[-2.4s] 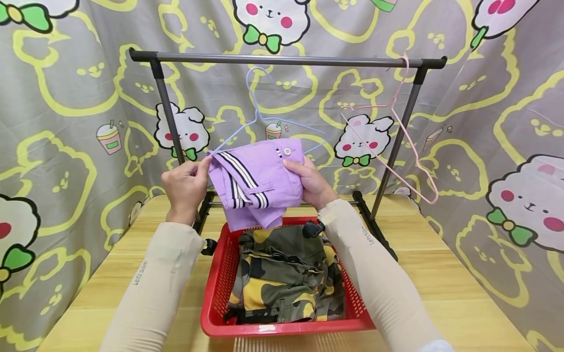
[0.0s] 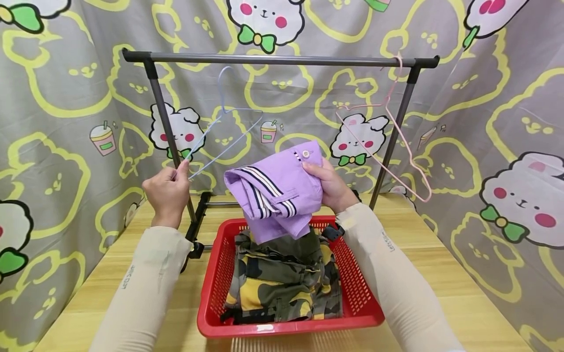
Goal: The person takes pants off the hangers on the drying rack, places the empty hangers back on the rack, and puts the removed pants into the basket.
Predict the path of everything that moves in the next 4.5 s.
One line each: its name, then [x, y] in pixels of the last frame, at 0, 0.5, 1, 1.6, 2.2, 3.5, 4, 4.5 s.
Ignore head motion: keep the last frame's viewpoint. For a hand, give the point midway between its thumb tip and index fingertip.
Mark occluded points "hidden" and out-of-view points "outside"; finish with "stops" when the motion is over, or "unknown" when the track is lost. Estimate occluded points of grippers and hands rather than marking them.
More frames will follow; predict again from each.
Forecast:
purple pants with striped waistband: [276, 191] [278, 196] [278, 199] [279, 203] [282, 208] [283, 213] stops
light blue hanger: [224, 130] [219, 122] [219, 112] [212, 108] [213, 114] [220, 121] stops
left hand: [179, 173] [176, 169] [177, 164] [175, 161] [176, 159] [180, 166] [173, 164] [169, 175]
right hand: [299, 160] [301, 165] [300, 169] [299, 173] [299, 179] [301, 182] stops

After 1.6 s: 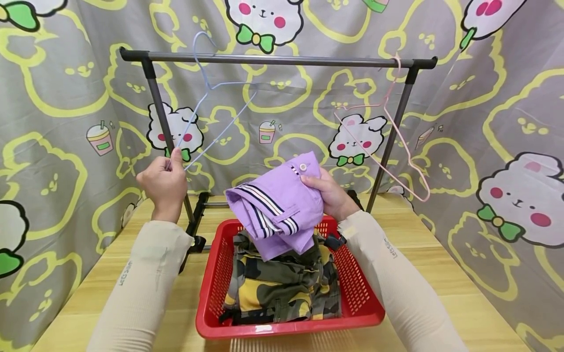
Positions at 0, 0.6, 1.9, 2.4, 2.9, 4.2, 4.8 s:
purple pants with striped waistband: [279, 203] [281, 208] [282, 214] [281, 216] [283, 216] [288, 223] [287, 225]
light blue hanger: [211, 108] [212, 114] [219, 120] [216, 120] stops
left hand: [173, 161] [175, 159] [178, 166] [172, 164] [167, 175] [170, 211] [214, 252]
right hand: [298, 173] [298, 179] [300, 182] [299, 184] [303, 185] [306, 191] [306, 192]

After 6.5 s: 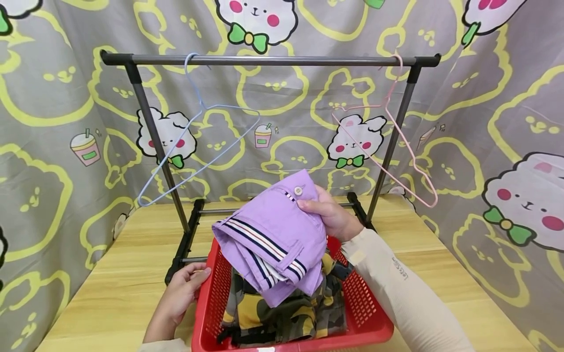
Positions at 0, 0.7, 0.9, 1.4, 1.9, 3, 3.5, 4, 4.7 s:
purple pants with striped waistband: [274, 238] [266, 249] [265, 259] [266, 268] [271, 273] [288, 270] [291, 268] [285, 270] [278, 275]
right hand: [294, 199] [284, 207] [281, 218] [275, 229] [279, 239] [310, 243] [300, 230] [277, 258] [269, 273]

